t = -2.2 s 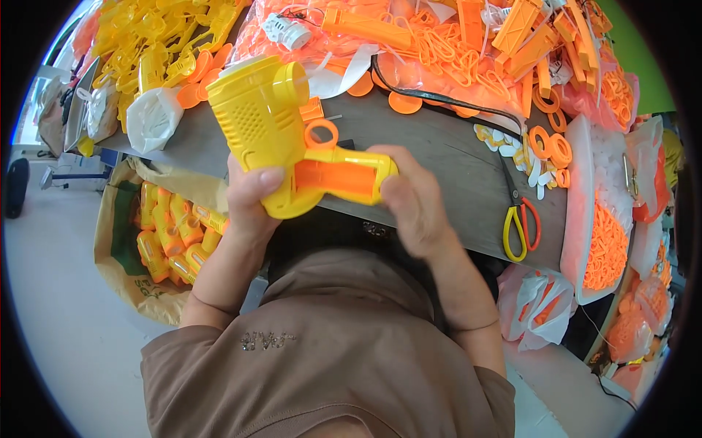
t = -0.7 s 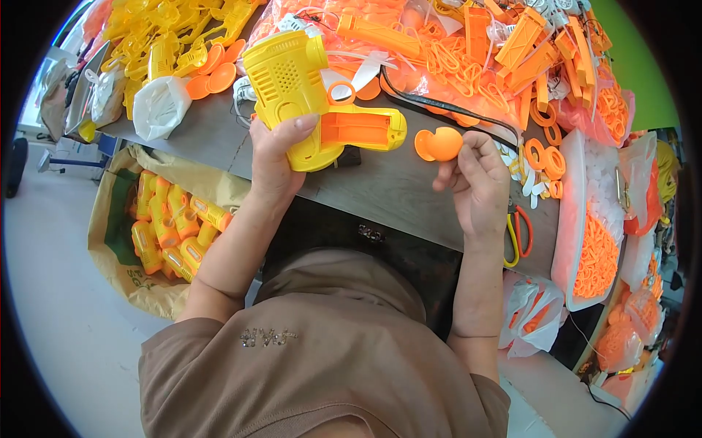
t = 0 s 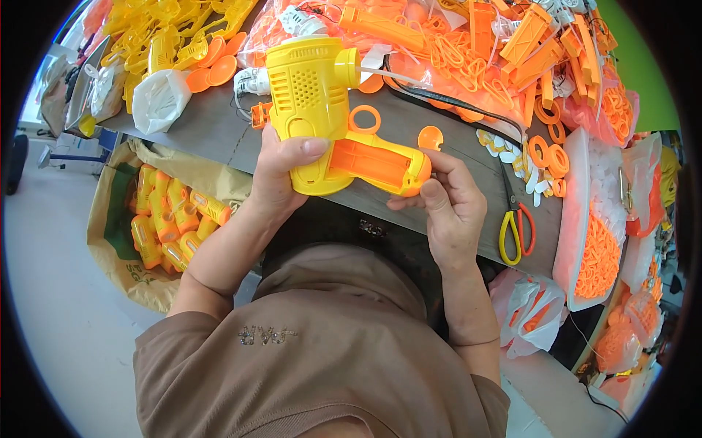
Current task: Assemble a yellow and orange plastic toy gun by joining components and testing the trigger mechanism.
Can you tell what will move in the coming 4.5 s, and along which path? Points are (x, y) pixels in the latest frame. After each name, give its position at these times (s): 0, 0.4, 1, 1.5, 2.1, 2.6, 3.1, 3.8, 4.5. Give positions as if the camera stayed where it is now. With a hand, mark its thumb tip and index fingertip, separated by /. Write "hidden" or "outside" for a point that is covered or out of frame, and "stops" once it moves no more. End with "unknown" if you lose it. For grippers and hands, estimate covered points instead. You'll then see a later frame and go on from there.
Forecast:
yellow toy gun body: (314, 120) (336, 148) (376, 227) (360, 227) (354, 211) (359, 207) (349, 207) (356, 218) (357, 214)
orange notched handle cap: (423, 171) (423, 219) hidden hidden (435, 265) (438, 258) (428, 257) (431, 267) (435, 263)
left hand: (317, 141)/(334, 96) (329, 175)/(356, 128) (365, 273)/(385, 201) (368, 235)/(380, 190) (350, 196)/(375, 165) (356, 189)/(380, 160) (345, 187)/(370, 155) (360, 208)/(378, 174) (356, 207)/(376, 171)
right hand: (432, 181)/(416, 153) (430, 229)/(412, 200) (397, 240)/(422, 206) (389, 231)/(405, 194) (546, 187)/(547, 183) (496, 181)/(499, 176) (423, 230)/(433, 191) (478, 206)/(484, 188) (596, 215)/(596, 210)

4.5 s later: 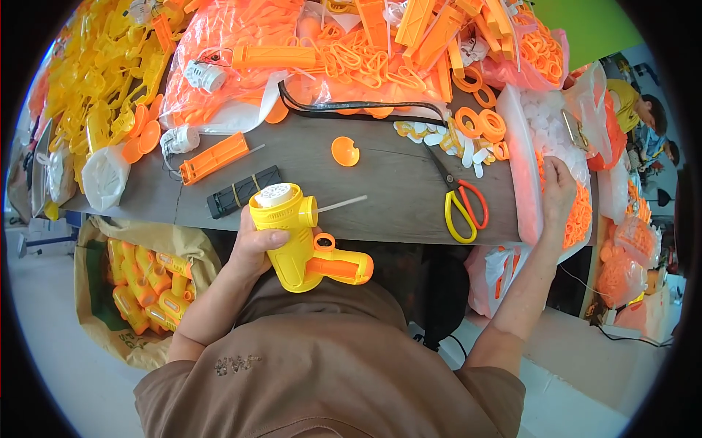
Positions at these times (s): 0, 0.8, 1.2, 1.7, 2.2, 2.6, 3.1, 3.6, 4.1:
yellow toy gun body: (290, 241) (288, 242) (287, 240) (295, 241) (306, 226) (298, 224) (297, 226) (303, 239) (309, 246)
orange notched handle cap: (369, 268) (366, 273) (368, 267) (379, 279) (377, 247) hidden hidden hidden hidden
small orange ring: hidden (495, 147) (505, 158) (396, 201) (342, 192) (394, 185) (395, 194) (393, 194) (349, 214)
left hand: (283, 237)/(300, 195) (276, 241)/(296, 198) (279, 232)/(300, 193) (287, 227)/(310, 186) (310, 203)/(316, 178) (301, 201)/(308, 178) (299, 207)/(309, 177) (305, 222)/(315, 187) (320, 237)/(322, 202)
right hand: (547, 164)/(547, 159) (492, 153)/(499, 153) (496, 165)/(502, 161) (398, 214)/(391, 173) (357, 188)/(354, 177) (394, 187)/(400, 161) (392, 205)/(400, 182) (396, 207)/(397, 167) (349, 234)/(346, 161)

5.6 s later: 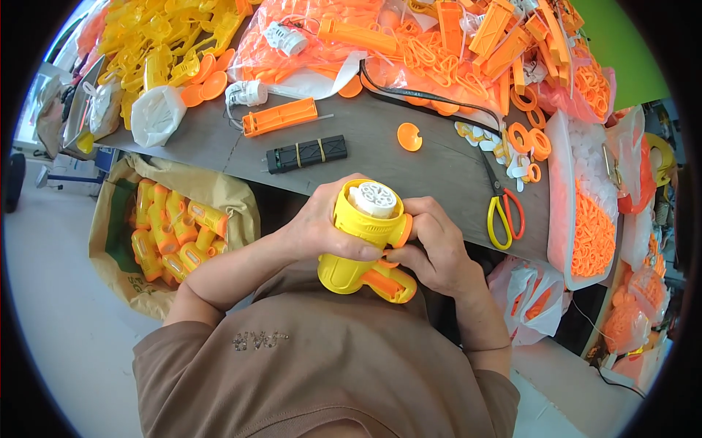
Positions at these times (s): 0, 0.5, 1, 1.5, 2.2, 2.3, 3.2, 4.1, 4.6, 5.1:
yellow toy gun body: (358, 241) (358, 219) (368, 219) (371, 219) (365, 231) (368, 229) (385, 237) (368, 262) (363, 260) (393, 215)
small orange ring: (403, 230) (399, 209) (406, 210) (411, 212) (403, 228) (406, 228) (426, 240) (408, 254) (403, 250) (432, 235)
large orange muzzle ring: (539, 143) (539, 143) (541, 139) (525, 133) (444, 171) (443, 172) (414, 199) (388, 226) (382, 225) (445, 189)
left hand: (375, 261)/(382, 200) (365, 232)/(380, 184) (374, 233)/(388, 188) (377, 237)/(393, 189) (373, 252)/(387, 201) (376, 250)/(389, 201) (397, 258)/(416, 208) (381, 277)/(392, 211) (376, 274)/(386, 209) (373, 247)/(384, 183)
right hand: (384, 254)/(402, 233) (383, 224)/(401, 217) (525, 150)/(530, 148) (531, 144)/(528, 146) (449, 169)/(456, 151) (445, 186)/(453, 158) (421, 221)/(400, 184) (392, 264)/(403, 222) (385, 256)/(398, 225) (434, 200)/(424, 169)

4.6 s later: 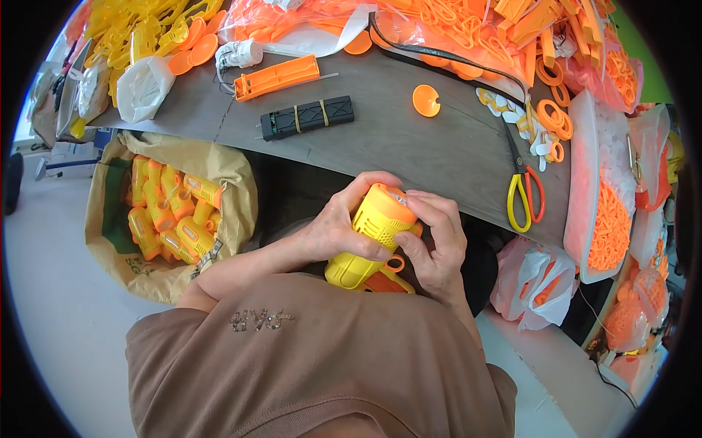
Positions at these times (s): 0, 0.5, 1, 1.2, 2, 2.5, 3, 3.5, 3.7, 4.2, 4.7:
yellow toy gun body: (371, 240) (407, 191) (391, 197) (383, 181) (402, 174) (397, 177) (403, 178) (389, 183) (391, 187) (397, 173) (397, 156)
small orange ring: (416, 230) (451, 216) (429, 234) (415, 225) (435, 209) (431, 211) (434, 212) (434, 214) (435, 217) (431, 206) (430, 185)
large orange muzzle ring: (394, 201) (470, 166) (471, 187) (461, 181) (474, 172) (468, 174) (472, 174) (463, 170) (461, 176) (458, 161) (461, 142)
orange top trim strip: hidden hidden hidden hidden hidden hidden (201, 43) (361, 151) (379, 151) (397, 140) (406, 124)
left hand: (385, 255)/(398, 182) (383, 228)/(397, 152) (360, 198)/(369, 159) (356, 174)/(368, 145) (246, 27)/(237, 31) (254, 25)/(240, 32) (201, 50)/(193, 51) (355, 170)/(355, 143) (379, 185)/(377, 153) (394, 202)/(397, 121) (392, 185)/(405, 109)
right hand: (396, 235)/(411, 202) (457, 176)/(443, 139) (476, 193)/(451, 157) (466, 189)/(448, 155) (478, 175)/(460, 145) (466, 181)/(455, 146) (471, 180)/(458, 146) (449, 187)/(445, 132) (443, 193)/(444, 138) (446, 171)/(444, 136) (455, 143)/(449, 122)

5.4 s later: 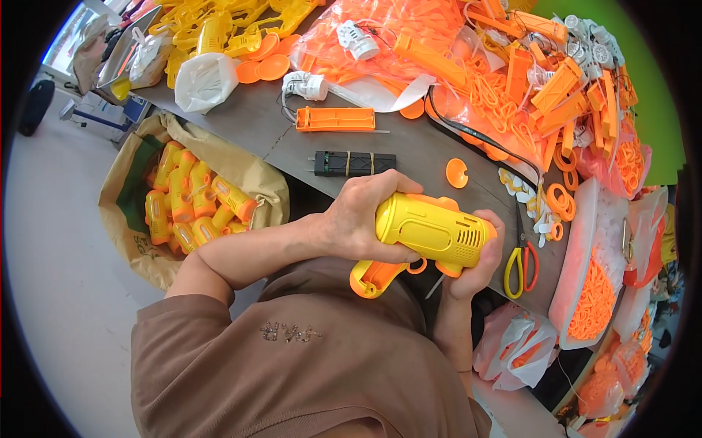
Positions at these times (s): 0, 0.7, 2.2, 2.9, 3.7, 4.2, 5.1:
yellow toy gun body: (430, 233) (437, 224) (403, 270) (378, 303) (431, 232) (435, 228) (448, 207)
small orange ring: (448, 269) (454, 261) (419, 307) (432, 287) (443, 267) (450, 257) (461, 239)
large orange muzzle ring: (489, 238) (492, 237) (467, 291) (475, 268) (482, 245) (486, 237) (493, 222)
orange top trim strip: (438, 201) (446, 197) (412, 244) (385, 293) (436, 205) (433, 202) (451, 179)
round orange rear cap: (272, 68) (275, 63) (350, 245) (327, 279) (390, 214) (400, 212) (411, 190)
left hand: (410, 254)/(419, 188) (287, 70)/(280, 66) (376, 200)/(403, 207) (392, 223)/(411, 258) (412, 253)/(420, 194) (420, 249)/(429, 196) (435, 217)/(433, 170)
right hand: (496, 241)/(479, 212) (499, 238)/(487, 215) (445, 309)/(467, 261) (414, 350)/(418, 325) (476, 238)/(475, 221) (433, 258)/(452, 203) (522, 134)/(523, 131)

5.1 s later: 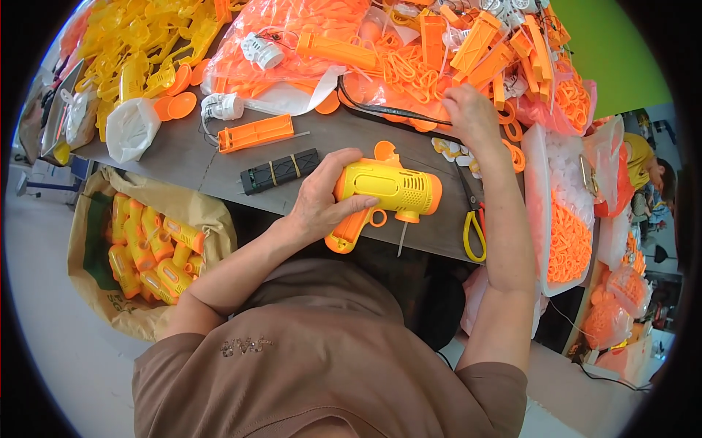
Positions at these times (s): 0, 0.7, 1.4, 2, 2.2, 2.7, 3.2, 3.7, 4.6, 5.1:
yellow toy gun body: (384, 191) (379, 188) (366, 188) (380, 189) (386, 186) stops
orange oval trim loop: hidden (402, 144) (392, 164) (383, 181) stops
small yellow label sticker: hidden hidden hidden hidden hidden (487, 172) (456, 187) (401, 213) (388, 240) (414, 184)
left hand: (373, 203)/(361, 158) (370, 200)/(360, 154) (369, 200)/(363, 155) (362, 192)/(361, 151) (364, 185)/(359, 153) (369, 202)/(369, 159) (375, 223)/(377, 186) (396, 222)/(402, 228) (373, 242)/(387, 227) (348, 204)/(362, 185)
right hand: (448, 99)/(450, 95) (410, 155)/(412, 147) (372, 190)/(364, 175) (384, 196)/(390, 154) (415, 205)/(435, 167) (485, 186)/(489, 175) (471, 197)/(475, 188) (406, 234)/(405, 232) (402, 250)/(401, 242) (419, 191)/(422, 170)

